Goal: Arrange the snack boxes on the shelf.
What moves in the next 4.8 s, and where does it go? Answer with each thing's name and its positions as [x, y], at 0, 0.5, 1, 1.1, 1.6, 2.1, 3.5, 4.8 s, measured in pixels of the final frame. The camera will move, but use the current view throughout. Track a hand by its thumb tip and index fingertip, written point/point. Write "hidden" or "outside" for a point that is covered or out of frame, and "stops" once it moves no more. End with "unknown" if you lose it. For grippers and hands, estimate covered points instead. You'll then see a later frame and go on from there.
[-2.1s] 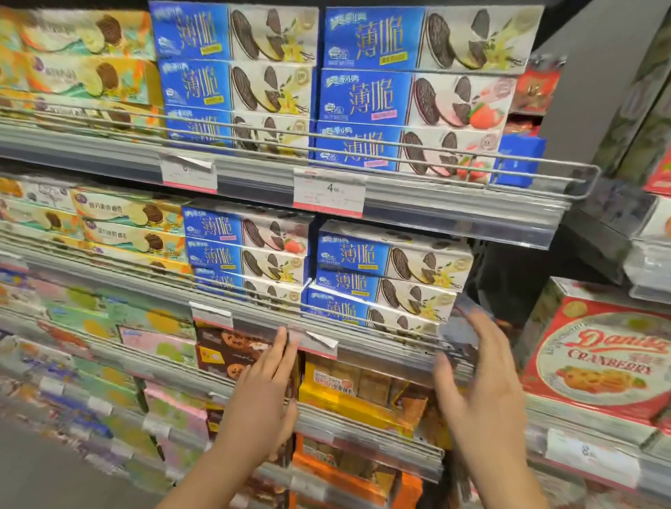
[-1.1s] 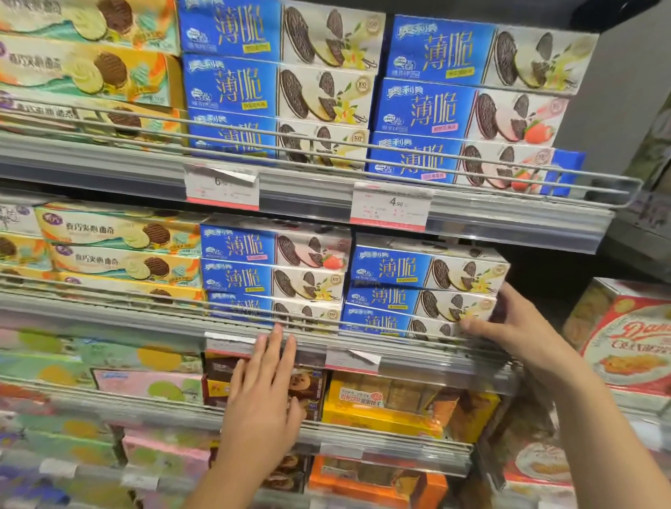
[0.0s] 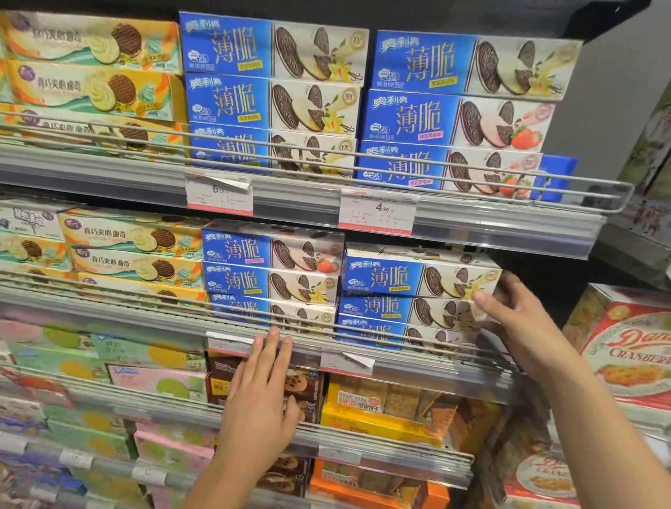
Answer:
strawberry Oreo Thins box: [273, 248] [273, 248] [273, 248] [282, 251] [274, 258] [223, 267] [95, 272] [109, 275]
vanilla Oreo Thins box: [475, 65] [475, 65] [475, 65] [475, 65] [475, 65] [463, 69] [273, 274] [271, 252]
left hand: [290, 398]/[284, 341] [296, 387]/[289, 336] [278, 275]/[274, 228] [277, 280]/[276, 238] [270, 285]/[282, 241] [236, 290]/[234, 246] [102, 302]/[109, 255] [116, 304]/[112, 264]
right hand: [466, 298]/[474, 271] [475, 284]/[486, 270] [473, 285]/[487, 268] [479, 290]/[494, 270] [523, 219]/[514, 218] [512, 101]/[547, 25] [330, 307]/[325, 254] [315, 280]/[323, 239]

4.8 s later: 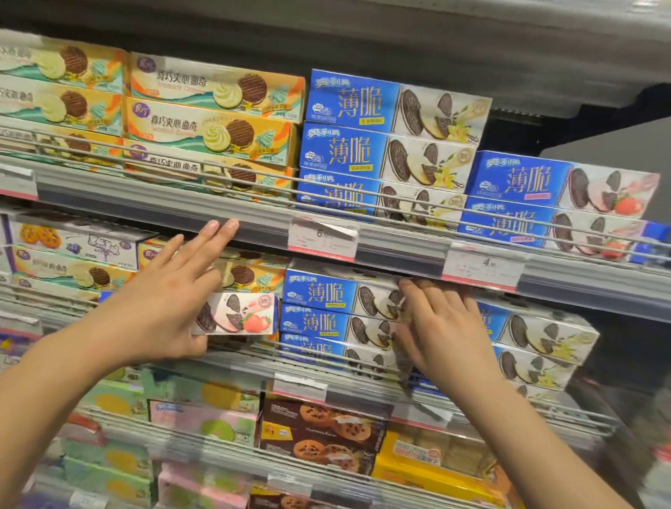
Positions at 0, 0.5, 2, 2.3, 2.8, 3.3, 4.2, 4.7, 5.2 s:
strawberry Oreo Thins box: [197, 313] [212, 320] outside outside [600, 135] [603, 135] [593, 136] stops
vanilla Oreo Thins box: [508, 323] [523, 327] [490, 324] stops
left hand: [202, 344]/[204, 302] [218, 353]/[226, 306] [537, 179]/[504, 181] [639, 112]/[601, 75] [579, 173]/[521, 125] [529, 171]/[523, 140] [556, 181]/[549, 155] [503, 197]/[520, 174] [314, 326]/[315, 325]
right hand: [401, 327]/[411, 286] [494, 345]/[501, 309] outside outside outside [661, 158]/[665, 146] [639, 181]/[652, 152] outside [478, 449]/[459, 418]

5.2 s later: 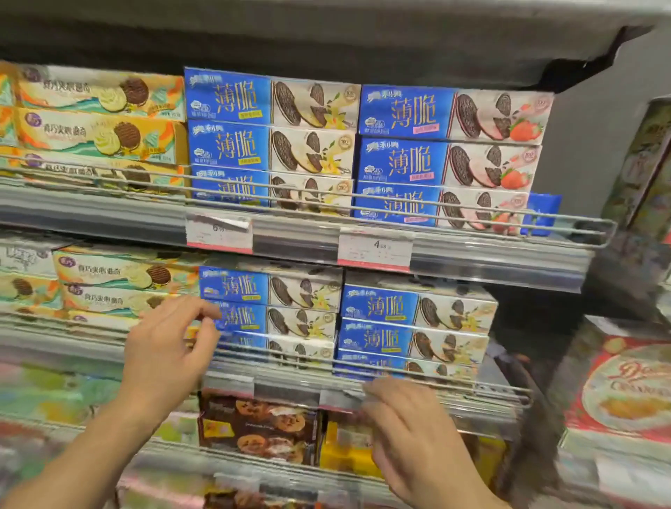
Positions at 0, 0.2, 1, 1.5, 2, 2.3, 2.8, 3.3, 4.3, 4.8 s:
green Oreo box: hidden hidden [156, 401] [156, 401] [156, 401] [156, 401] [156, 401] [149, 402] [130, 416] [59, 486]
left hand: [208, 319]/[217, 319] [180, 361]/[186, 349] [108, 402]/[98, 351] [104, 403]/[98, 355] [96, 394]/[91, 350] [65, 418]/[65, 374] [56, 421]/[70, 380] [57, 419]/[67, 375] [30, 410]/[28, 385] outside
right hand: [377, 428]/[363, 400] [366, 463]/[348, 415] [328, 443]/[337, 422] [203, 452]/[206, 404] [177, 437]/[175, 388] [168, 430]/[179, 386] [135, 430]/[163, 394] [127, 423]/[149, 393] [111, 439]/[142, 404] outside/[59, 426]

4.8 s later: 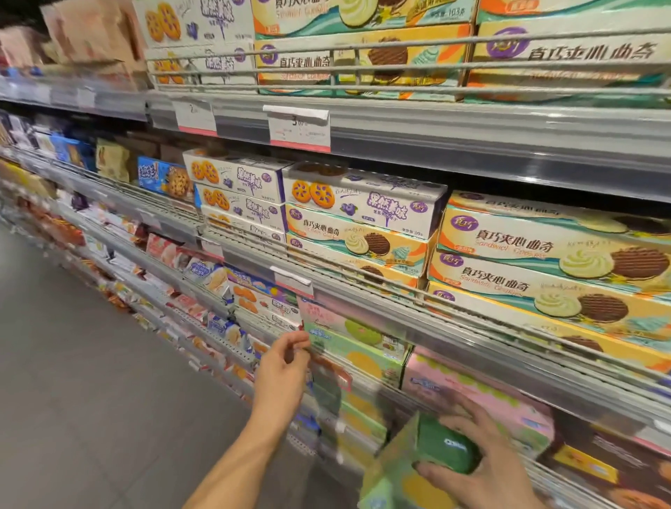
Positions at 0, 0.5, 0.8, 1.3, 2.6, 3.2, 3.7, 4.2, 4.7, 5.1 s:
green Oreo box: [414, 467] [351, 403] [345, 399] [345, 418] [428, 406] [459, 415] [463, 417] [468, 418] [422, 372] [383, 343]
pink Oreo box: [351, 327] [351, 327] [345, 329] [323, 342] [342, 434] [379, 451] [383, 453] [387, 456] [367, 421] [348, 390]
left hand: [304, 352]/[311, 337] [306, 325]/[299, 295] [304, 328]/[300, 302] [277, 346]/[280, 317] [327, 433]/[341, 398] [360, 441]/[377, 400] unknown
right hand: [413, 488]/[427, 417] [335, 398]/[365, 367] [329, 390]/[353, 362] [337, 412]/[368, 380] [479, 459]/[491, 424] [514, 484]/[538, 455] unknown

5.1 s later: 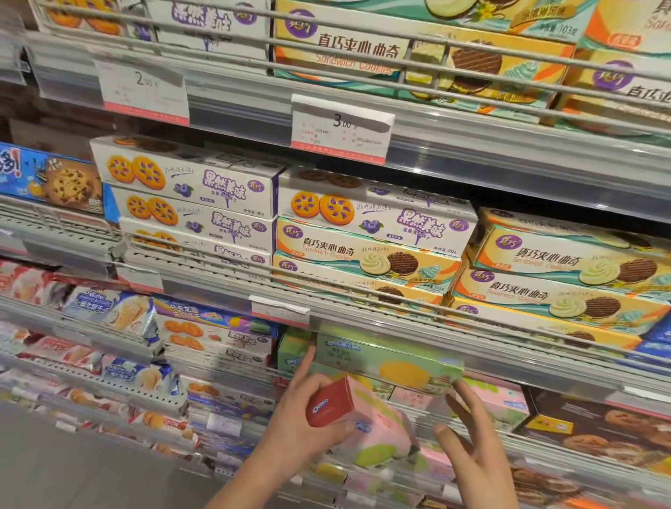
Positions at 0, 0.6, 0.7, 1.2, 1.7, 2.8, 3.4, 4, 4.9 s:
green Oreo box: [388, 361] [346, 349] stops
pink Oreo box: [362, 422] [325, 408] [326, 410] [312, 415] [316, 427] [354, 456] [506, 498] outside [561, 456]
left hand: [362, 432]/[344, 397] [322, 415]/[308, 380] [322, 415]/[309, 385] [303, 425]/[292, 387] [309, 431]/[298, 396] [324, 451]/[309, 409] [456, 456]/[433, 437] [475, 437]/[468, 385] [456, 436]/[493, 410]
right hand: [434, 427]/[451, 381] [402, 405]/[412, 361] [401, 406]/[410, 361] [404, 410]/[410, 379] [389, 414]/[398, 380] [430, 463]/[415, 452] outside/[537, 496] outside outside/[614, 478]

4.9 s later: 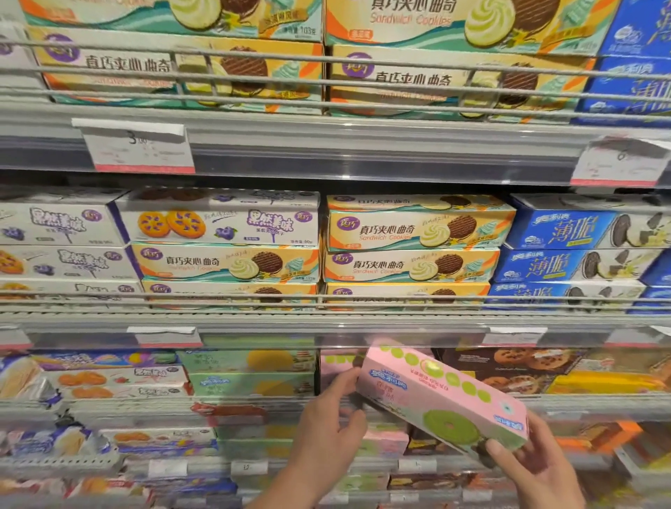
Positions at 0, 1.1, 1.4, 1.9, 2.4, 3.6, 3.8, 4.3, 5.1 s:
pink Oreo box: [442, 404] [399, 374] [387, 367] [380, 362] [380, 360] stops
left hand: [360, 412]/[381, 379] [355, 408]/[319, 349] [345, 407]/[312, 349] [350, 429]/[315, 360] [354, 406]/[315, 352] [332, 412]/[334, 368] [282, 408]/[286, 357] [164, 386]/[132, 338] [144, 390]/[135, 330]
right hand: [486, 456]/[500, 410] [446, 409]/[462, 385] [441, 407]/[451, 378] [433, 402]/[431, 385] [422, 388]/[419, 374] [356, 398]/[355, 349] [329, 397]/[329, 342] [328, 404]/[323, 353] [280, 277]/[277, 220]

